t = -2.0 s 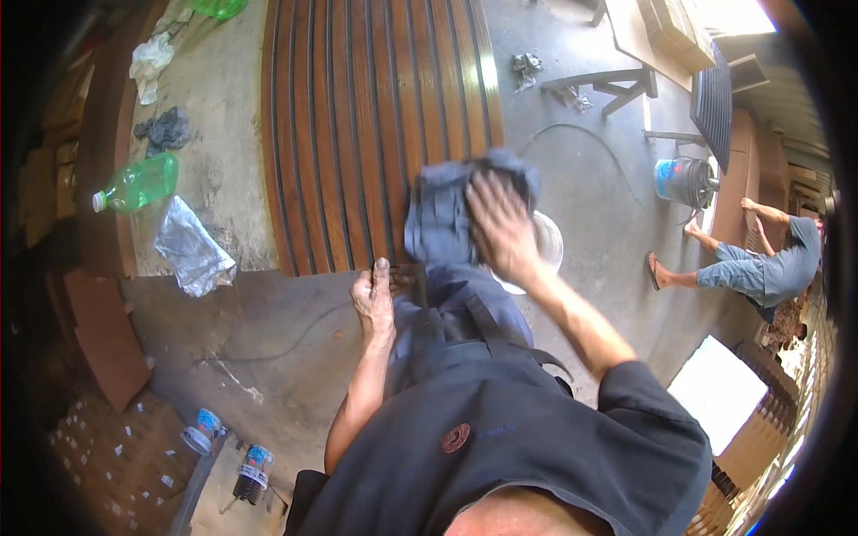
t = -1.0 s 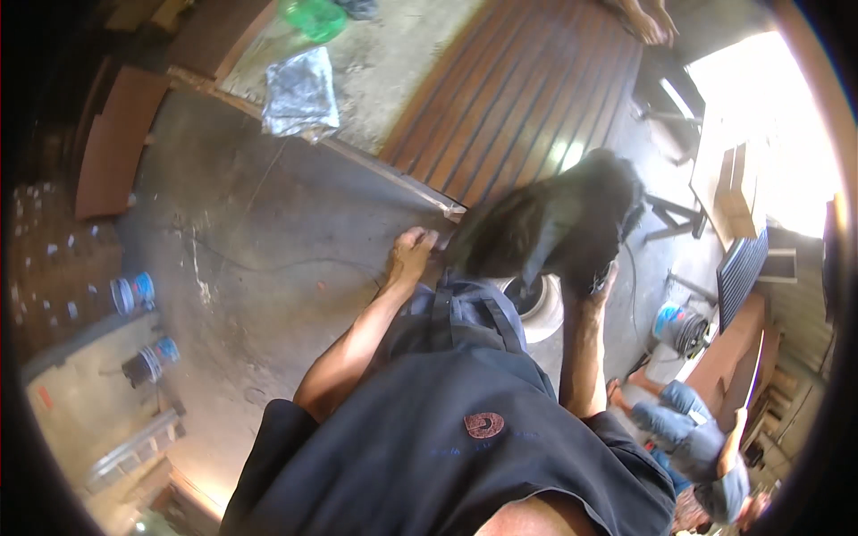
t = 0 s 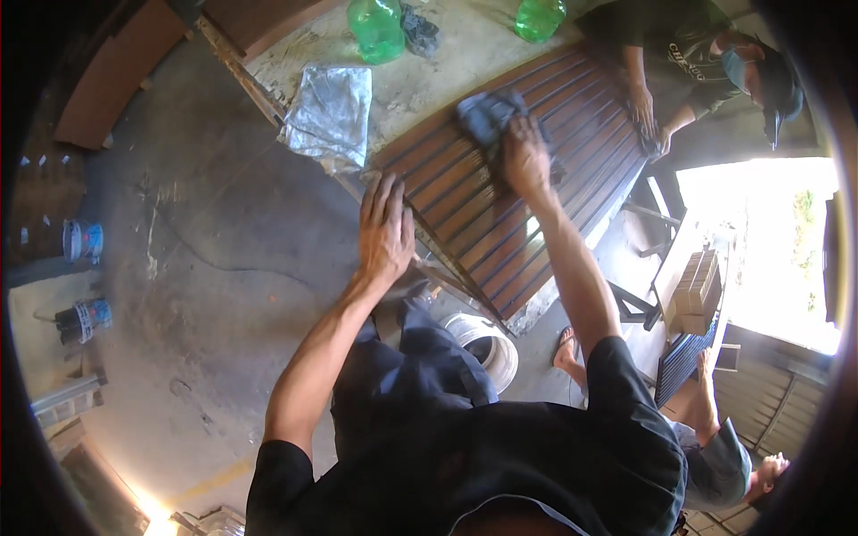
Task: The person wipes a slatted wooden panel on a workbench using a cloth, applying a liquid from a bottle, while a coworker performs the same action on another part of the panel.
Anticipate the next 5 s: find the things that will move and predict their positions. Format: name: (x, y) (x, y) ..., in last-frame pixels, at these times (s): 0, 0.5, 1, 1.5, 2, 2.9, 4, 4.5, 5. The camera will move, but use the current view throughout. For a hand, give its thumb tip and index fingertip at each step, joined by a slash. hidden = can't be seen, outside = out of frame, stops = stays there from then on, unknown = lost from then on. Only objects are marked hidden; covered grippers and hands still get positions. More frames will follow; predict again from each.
dark grey-blue cloth: (499, 127) (501, 74) (464, 132) (463, 211) (464, 235) (601, 171) (585, 165) (605, 154) (561, 173)
slatted wooden panel: (516, 181) (524, 151) (538, 140) (536, 135) (541, 148) (553, 161) (555, 149) (558, 154) (558, 144)
left hand: (405, 211)/(400, 185) (418, 185)/(410, 156) (411, 179)/(402, 147) (411, 175)/(404, 145) (409, 167)/(407, 139) (418, 164)/(417, 136) (419, 166)/(420, 137) (419, 168)/(417, 140) (409, 168)/(404, 140)
right hand: (504, 137)/(506, 117) (496, 94)/(500, 75) (477, 149)/(477, 124) (468, 225)/(467, 194) (467, 244)/(478, 214) (589, 182)/(603, 172) (578, 186)/(590, 171) (595, 166)/(607, 155) (565, 192)/(576, 175)

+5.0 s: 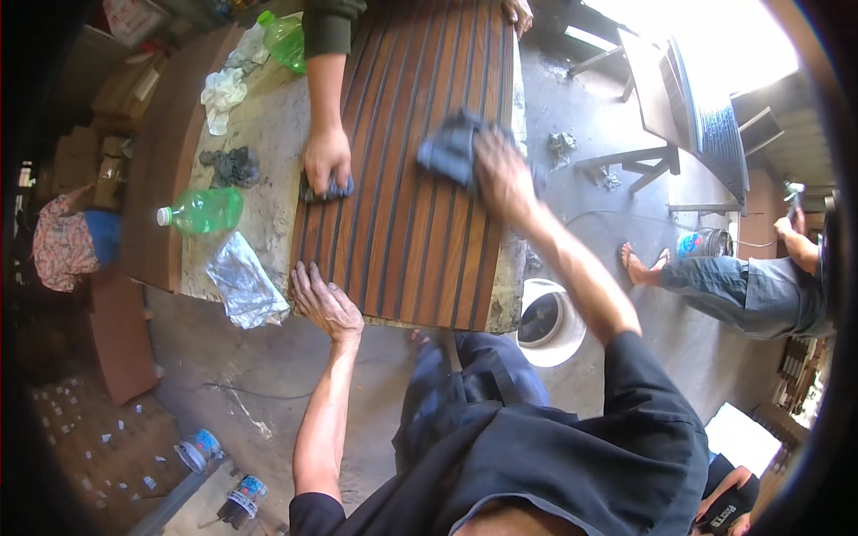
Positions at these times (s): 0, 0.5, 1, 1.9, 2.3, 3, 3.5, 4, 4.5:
dark grey-blue cloth: (463, 151) (459, 258) (477, 95) (394, 255) (346, 264) (348, 209) (333, 257) (317, 218) (343, 134)
slatted wooden panel: (409, 161) (407, 156) (395, 177) (418, 199) (405, 181) (427, 161) (407, 159) (418, 175) (407, 183)
left hand: (330, 282)/(312, 262) (331, 284)/(312, 264) (346, 286)/(328, 268) (395, 320)/(377, 296) (384, 324)/(369, 300) (402, 317)/(373, 287) (379, 323)/(362, 297) (372, 328)/(351, 295) (364, 324)/(349, 292)
right hand: (482, 165)/(478, 138) (472, 270)/(463, 240) (491, 120)/(489, 96) (401, 262)/(392, 228) (362, 265)/(344, 251) (365, 205)/(344, 186) (349, 267)/(327, 247) (331, 225)/(317, 210) (342, 163)/(336, 142)

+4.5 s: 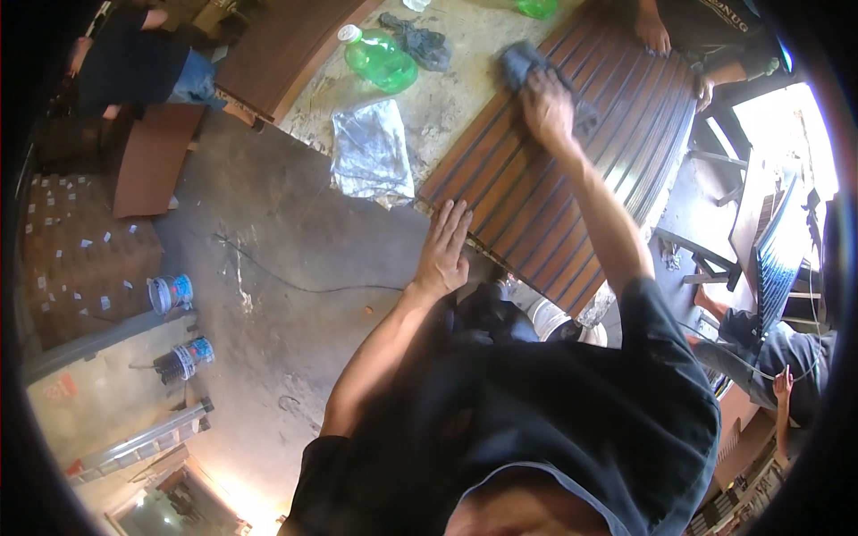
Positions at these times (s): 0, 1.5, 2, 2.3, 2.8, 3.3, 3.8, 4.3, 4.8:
dark grey-blue cloth: (536, 80) (531, 223) (604, 58) (548, 215) (634, 97) (615, 117) (595, 180) (641, 86) (622, 128)
slatted wooden panel: (576, 154) (593, 148) (594, 162) (603, 144) (604, 157) (590, 155) (595, 152) (601, 150) (593, 151)
left hand: (459, 249)/(469, 211) (487, 184)/(489, 148) (495, 187)/(498, 153) (487, 183)/(489, 149) (493, 180)/(496, 146) (486, 188)/(489, 155) unknown
right hand: (520, 102)/(524, 82) (522, 239)/(530, 208) (581, 62)/(596, 49) (542, 237)/(553, 205) (621, 104)/(632, 89) (610, 140)/(624, 121) (585, 196)/(603, 170) (629, 90)/(642, 81) (613, 153)/(628, 130)

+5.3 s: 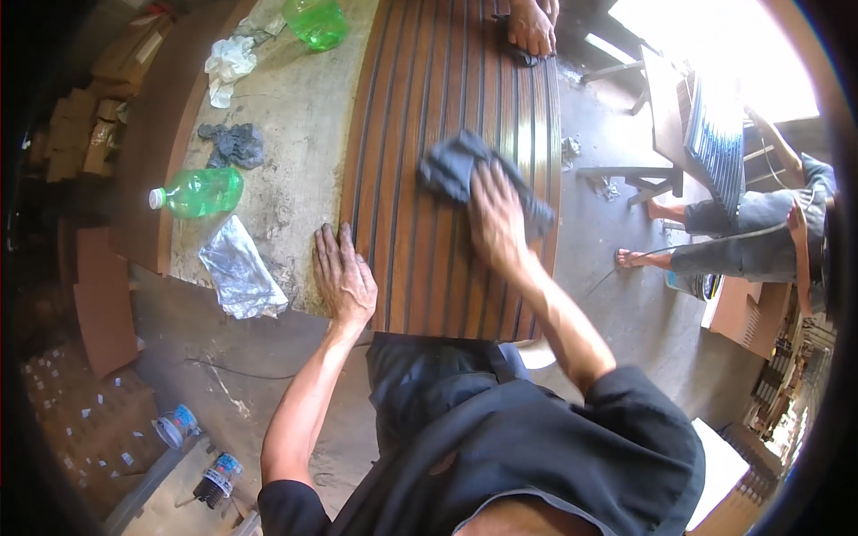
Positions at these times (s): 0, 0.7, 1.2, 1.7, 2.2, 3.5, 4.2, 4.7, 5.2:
dark grey-blue cloth: (472, 177) (454, 162) (457, 46) (415, 274) (403, 158) (477, 194) (533, 159) (509, 218) (491, 315)
slatted wooden panel: (453, 147) (443, 150) (458, 169) (435, 163) (468, 193) (477, 181) (470, 183) (469, 171) (448, 171)
left hand: (361, 255)/(346, 224) (362, 259)/(346, 227) (369, 256)/(354, 223) (354, 259)/(330, 235) (355, 242)/(334, 218) (362, 210)/(341, 185) (363, 237)/(340, 213) (356, 240)/(333, 214) (356, 248)/(335, 220)
right hand: (478, 201)/(480, 168) (462, 194)/(457, 160) (455, 66)/(459, 40) (420, 297)/(399, 271) (408, 192)/(397, 161) (472, 223)/(485, 194) (533, 178)/(545, 153) (509, 250)/(515, 217) (507, 343)/(482, 328)

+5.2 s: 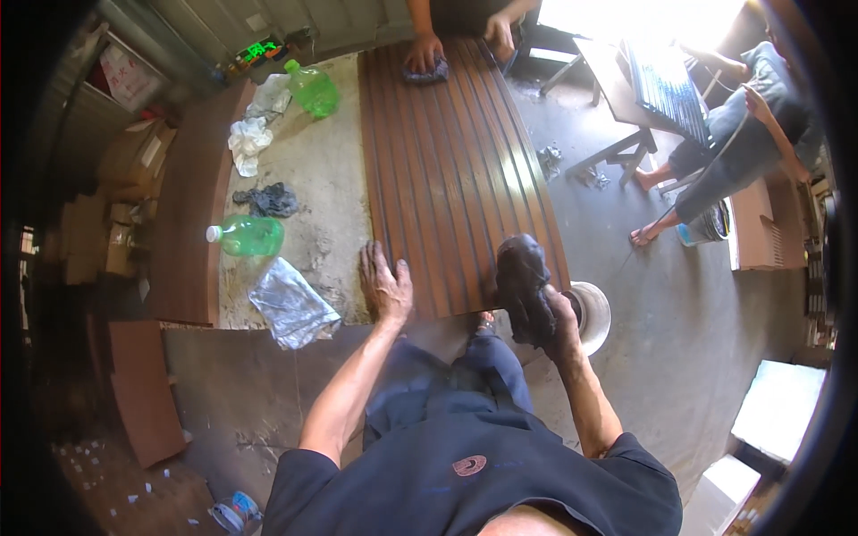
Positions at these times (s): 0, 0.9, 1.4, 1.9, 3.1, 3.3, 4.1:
dark grey-blue cloth: (526, 285) (341, 243) (336, 243) (283, 239) stops
stained white folded cloth: (292, 304) (301, 306) (241, 335) (314, 302) (474, 307) (437, 298) (305, 266)
green bottle with white cap: (249, 236) (249, 236) (249, 236) (249, 236) (281, 230) (276, 233) (217, 269)
left hand: (398, 263)/(375, 244) (287, 291)/(269, 279) (219, 327)/(215, 321) (275, 303)/(277, 284) (303, 238)/(258, 240) (295, 233)/(260, 233) (219, 265)/(226, 252)
right hand: (545, 295)/(521, 293) (359, 239)/(358, 236) (349, 244)/(368, 220) (397, 296)/(361, 285) (476, 291)/(470, 279) (439, 280)/(433, 271) (318, 257)/(323, 253)

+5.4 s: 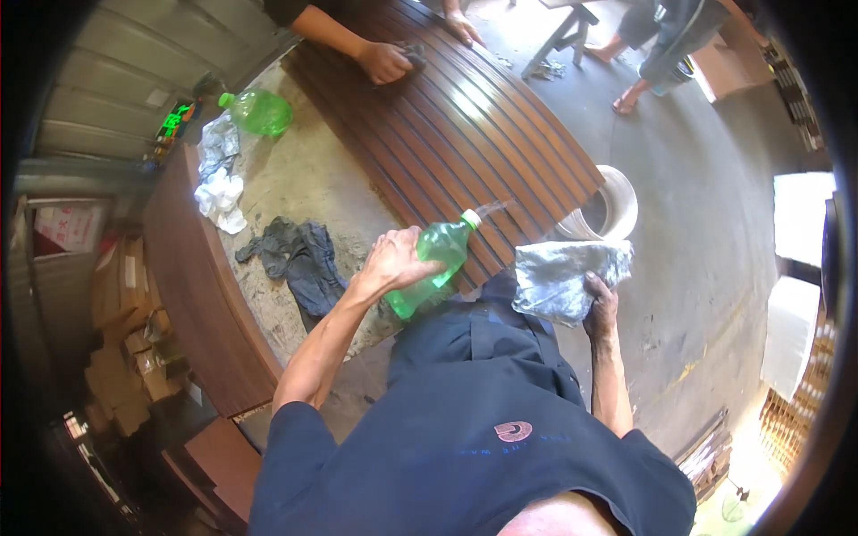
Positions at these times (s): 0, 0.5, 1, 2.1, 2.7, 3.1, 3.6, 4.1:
stained white folded cloth: (567, 277) (568, 282) (562, 289) (555, 288) (558, 314) (551, 308) (561, 304) (592, 278)
green bottle with white cap: (430, 265) (332, 165) (330, 110) (472, 140) (421, 220) (397, 241) (451, 188) (257, 167)
left hand: (437, 262)/(415, 244) (348, 155)/(331, 157) (345, 97)/(323, 101) (481, 153)/(462, 128) (422, 234)/(410, 204) (404, 244)/(397, 218) (452, 202)/(438, 165) (271, 162)/(239, 164)
right hand: (590, 275)/(589, 263) (591, 277)/(594, 266) (582, 287)/(589, 270) (574, 289)/(578, 277) (576, 315)/(582, 299) (571, 307)/(575, 294) (584, 308)/(581, 293) (621, 287)/(615, 269)

